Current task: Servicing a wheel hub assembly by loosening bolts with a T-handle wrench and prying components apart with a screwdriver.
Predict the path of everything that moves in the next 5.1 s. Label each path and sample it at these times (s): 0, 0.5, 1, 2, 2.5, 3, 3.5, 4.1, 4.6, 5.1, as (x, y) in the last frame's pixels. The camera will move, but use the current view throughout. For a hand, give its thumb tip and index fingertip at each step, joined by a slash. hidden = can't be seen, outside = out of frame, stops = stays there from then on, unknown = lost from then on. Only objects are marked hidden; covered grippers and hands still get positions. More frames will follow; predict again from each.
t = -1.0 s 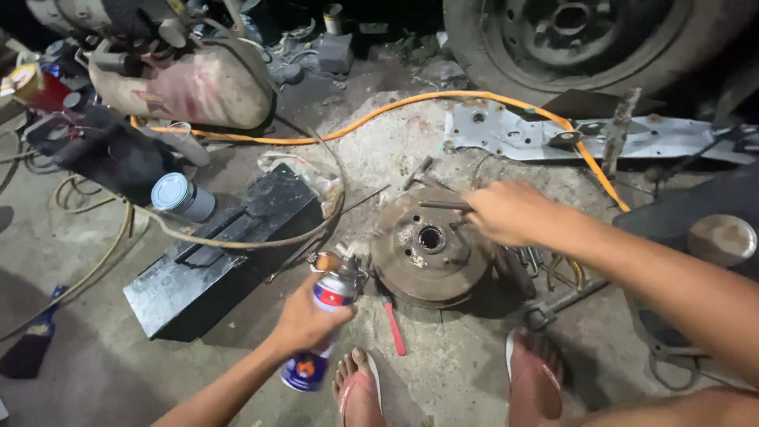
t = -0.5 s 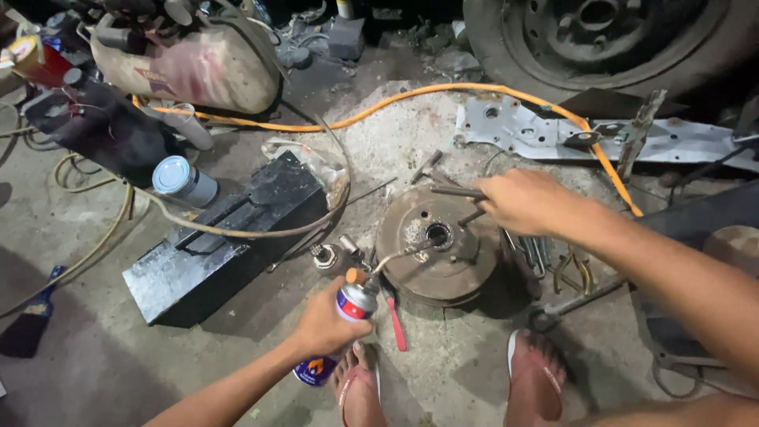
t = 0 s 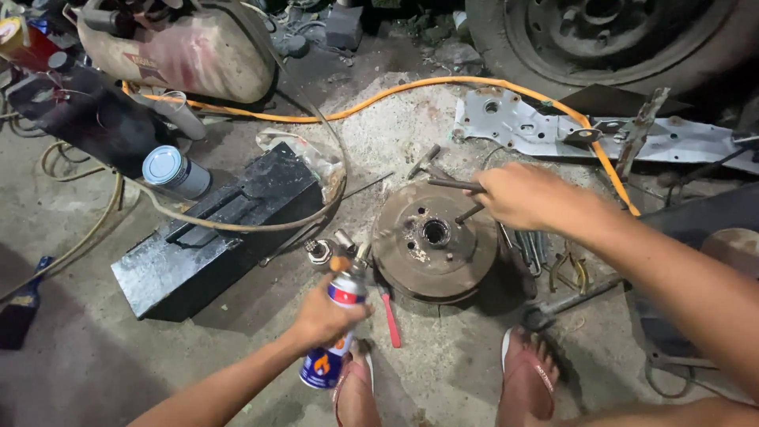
butane gas canister with torch head: (333, 330) (340, 333) (333, 339) (343, 335) (347, 336) (343, 338) (331, 331) (327, 328) stops
metal T-handle wrench: (482, 200) (478, 201) (476, 208) (478, 212) (486, 208) (489, 198) (475, 183) (461, 184) stops
left hand: (367, 312)/(355, 287) (365, 313)/(358, 307) (365, 322)/(357, 302) (369, 318)/(361, 304) (372, 311)/(363, 306) (371, 318)/(362, 309) (359, 315)/(351, 300) (362, 306)/(338, 287) (367, 312)/(339, 281) (366, 310)/(342, 278)
right hand: (481, 203)/(483, 211) (483, 205)/(473, 195) (481, 210)/(470, 194) (482, 224)/(474, 210) (502, 206)/(483, 200) (506, 185)/(479, 173) (513, 152)/(473, 132) (484, 165)/(460, 142) (492, 167)/(468, 142) (489, 168)/(473, 146)

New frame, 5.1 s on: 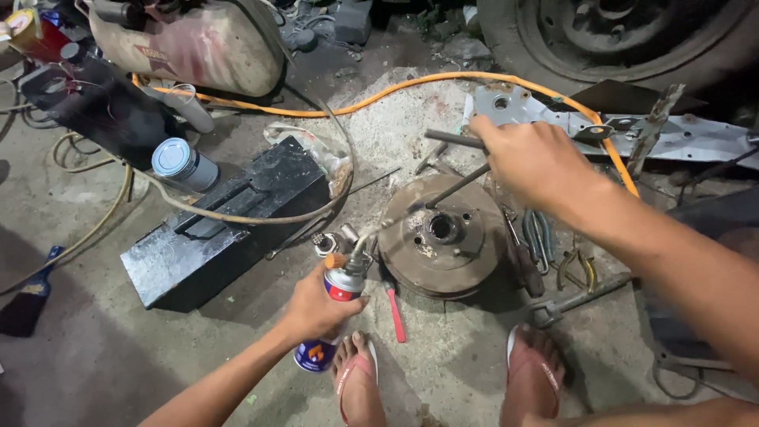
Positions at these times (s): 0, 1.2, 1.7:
butane gas canister with torch head: (330, 318) (339, 328) (375, 340)
metal T-handle wrench: (471, 177) (487, 197) (487, 197)
left hand: (372, 302)/(348, 271) (378, 319)/(352, 283) (417, 343)/(395, 310)
right hand: (499, 161)/(484, 139) (445, 288)/(477, 291) (423, 296)/(417, 327)

